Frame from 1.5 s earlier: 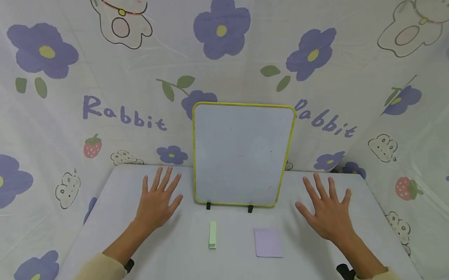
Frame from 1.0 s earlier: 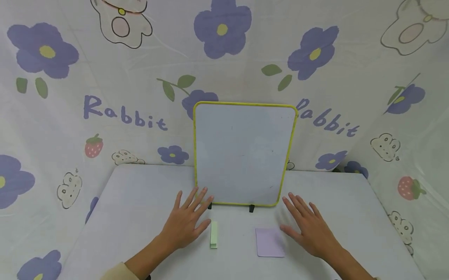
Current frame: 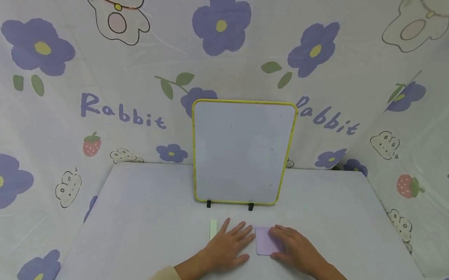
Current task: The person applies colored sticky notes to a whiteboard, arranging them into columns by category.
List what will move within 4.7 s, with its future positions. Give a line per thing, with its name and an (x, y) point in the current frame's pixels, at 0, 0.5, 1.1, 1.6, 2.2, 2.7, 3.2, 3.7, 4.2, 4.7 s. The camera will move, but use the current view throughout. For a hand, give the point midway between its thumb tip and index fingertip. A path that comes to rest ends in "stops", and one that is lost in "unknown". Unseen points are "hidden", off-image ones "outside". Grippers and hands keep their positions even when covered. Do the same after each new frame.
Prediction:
purple square sticky note: (268, 241) (268, 241) (269, 239) (269, 238) (269, 237) (268, 236) (268, 231) (269, 221) (270, 186) (272, 154)
left hand: (253, 235) (255, 238) (255, 240) (256, 240) stops
right hand: (270, 234) (270, 235) (272, 235) (273, 231) (274, 231) (275, 228) (277, 225) (278, 212) (281, 185) (282, 160)

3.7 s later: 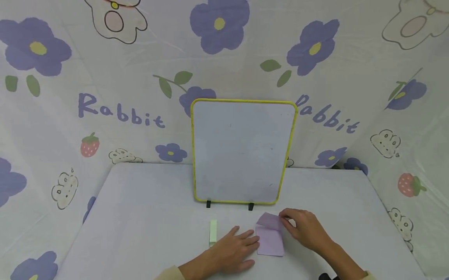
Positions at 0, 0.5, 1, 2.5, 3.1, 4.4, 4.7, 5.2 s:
purple square sticky note: (269, 221) (270, 185) (272, 153) (270, 138) stops
left hand: (259, 242) (258, 242) (258, 242) (258, 241) (260, 237) (256, 142) stops
right hand: (279, 212) (281, 184) (282, 159) (278, 147) (277, 147) (277, 147) (277, 147) (270, 146)

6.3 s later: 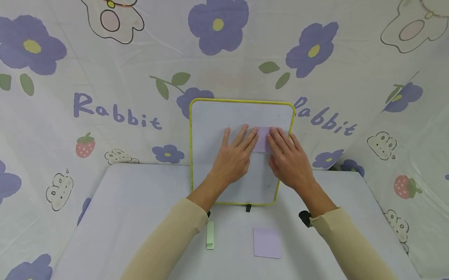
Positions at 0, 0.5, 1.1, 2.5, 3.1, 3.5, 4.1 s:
left hand: (255, 144) (255, 145) (254, 145) (250, 150) (250, 194) (254, 228) (255, 237)
right hand: (270, 146) (274, 146) (262, 146) (273, 154) (267, 208) (265, 234) (267, 241)

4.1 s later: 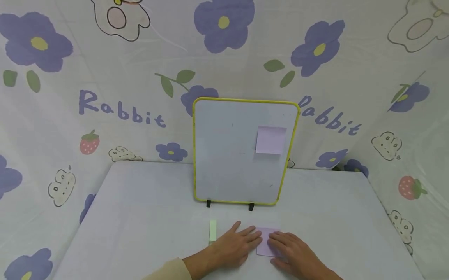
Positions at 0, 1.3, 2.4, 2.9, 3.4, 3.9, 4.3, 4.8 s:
purple square sticky note: (267, 242) (270, 238) (259, 195) (245, 156) (242, 131) (236, 134) (237, 135) (237, 142)
right hand: (269, 239) (276, 236) (268, 192) (256, 161) (251, 139) (245, 141) (245, 142) (246, 150)

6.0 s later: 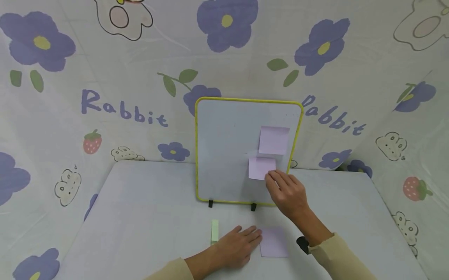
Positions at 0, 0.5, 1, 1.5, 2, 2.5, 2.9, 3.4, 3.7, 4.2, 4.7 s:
left hand: (258, 235) (258, 235) (257, 216) (256, 173) stops
right hand: (268, 173) (272, 177) (273, 178) (272, 177) (265, 171) (268, 172) (274, 173) (273, 173) (266, 172) (273, 172) (278, 173)

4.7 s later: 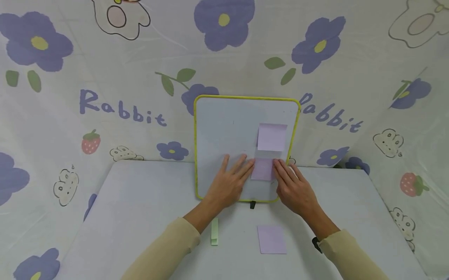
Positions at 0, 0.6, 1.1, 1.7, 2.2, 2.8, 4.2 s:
left hand: (250, 171) (239, 186) (213, 211) (213, 226) (212, 227) stops
right hand: (276, 171) (258, 184) (230, 216) (221, 227) (220, 227) (220, 225) (221, 222)

